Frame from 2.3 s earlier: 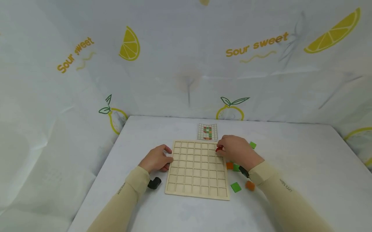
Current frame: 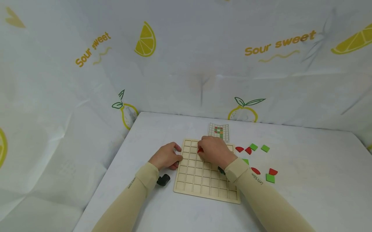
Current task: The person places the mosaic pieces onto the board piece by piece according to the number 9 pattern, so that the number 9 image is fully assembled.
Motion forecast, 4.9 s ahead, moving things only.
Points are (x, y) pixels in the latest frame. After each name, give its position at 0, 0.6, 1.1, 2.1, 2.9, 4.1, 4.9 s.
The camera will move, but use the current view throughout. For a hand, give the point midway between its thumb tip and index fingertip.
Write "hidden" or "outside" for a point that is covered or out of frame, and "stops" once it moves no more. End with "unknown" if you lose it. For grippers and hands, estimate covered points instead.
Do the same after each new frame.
green square tile: (265, 148) (265, 148) (266, 148) (266, 147) (267, 147) (238, 144) (210, 149)
right hand: (205, 153) (215, 149) (259, 149) (274, 151) (274, 152) (244, 147) (216, 151)

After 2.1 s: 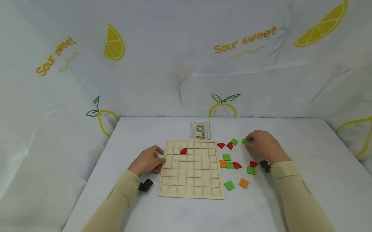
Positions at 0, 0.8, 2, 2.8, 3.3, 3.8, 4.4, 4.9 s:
green square tile: (245, 141) (245, 141) (218, 141) (191, 148) stops
right hand: (252, 144) (252, 145) (224, 143) (197, 149) (196, 151) (196, 151) (195, 152) (200, 148)

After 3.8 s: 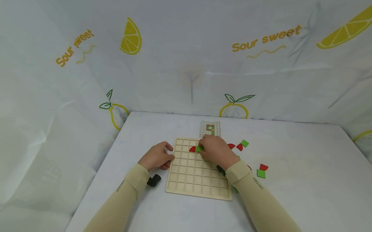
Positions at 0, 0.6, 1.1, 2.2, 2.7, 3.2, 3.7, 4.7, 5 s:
red quarter-circle tile: (239, 147) (239, 147) (239, 147) (240, 146) (239, 145) (238, 144) (238, 144) (216, 144) (208, 147)
right hand: (206, 151) (205, 151) (210, 147) (247, 150) (246, 148) (245, 148) (244, 148) (222, 149) (214, 153)

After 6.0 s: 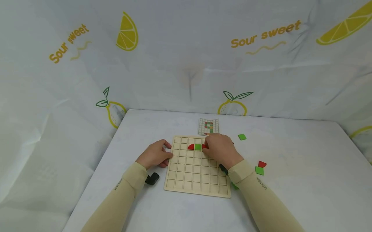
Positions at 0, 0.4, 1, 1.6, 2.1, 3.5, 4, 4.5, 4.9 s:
green square tile: (242, 137) (242, 137) (242, 137) (243, 137) (243, 137) (217, 144) (196, 149) (190, 153) (190, 153)
right hand: (211, 152) (211, 152) (217, 148) (248, 138) (249, 141) (223, 147) (202, 153) (196, 155) (196, 155)

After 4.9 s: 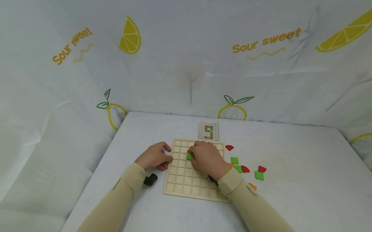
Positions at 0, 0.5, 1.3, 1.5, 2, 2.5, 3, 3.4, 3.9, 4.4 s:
red quarter-circle tile: (245, 169) (245, 169) (245, 169) (245, 169) (245, 169) (245, 169) (245, 165) (242, 160) (244, 160) (231, 156)
right hand: (196, 158) (195, 158) (204, 157) (217, 158) (250, 167) (256, 177) (255, 174) (248, 166) (249, 166) (236, 162)

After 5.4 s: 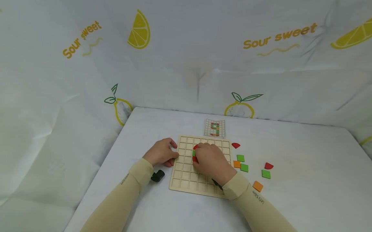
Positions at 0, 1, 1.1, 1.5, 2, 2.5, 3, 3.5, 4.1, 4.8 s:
green square tile: (266, 174) (266, 174) (266, 174) (266, 174) (266, 174) (266, 174) (267, 173) (260, 168) (233, 156) (212, 154)
right hand: (203, 164) (202, 163) (202, 162) (203, 162) (232, 162) (268, 173) (273, 178) (267, 173) (238, 159) (217, 157)

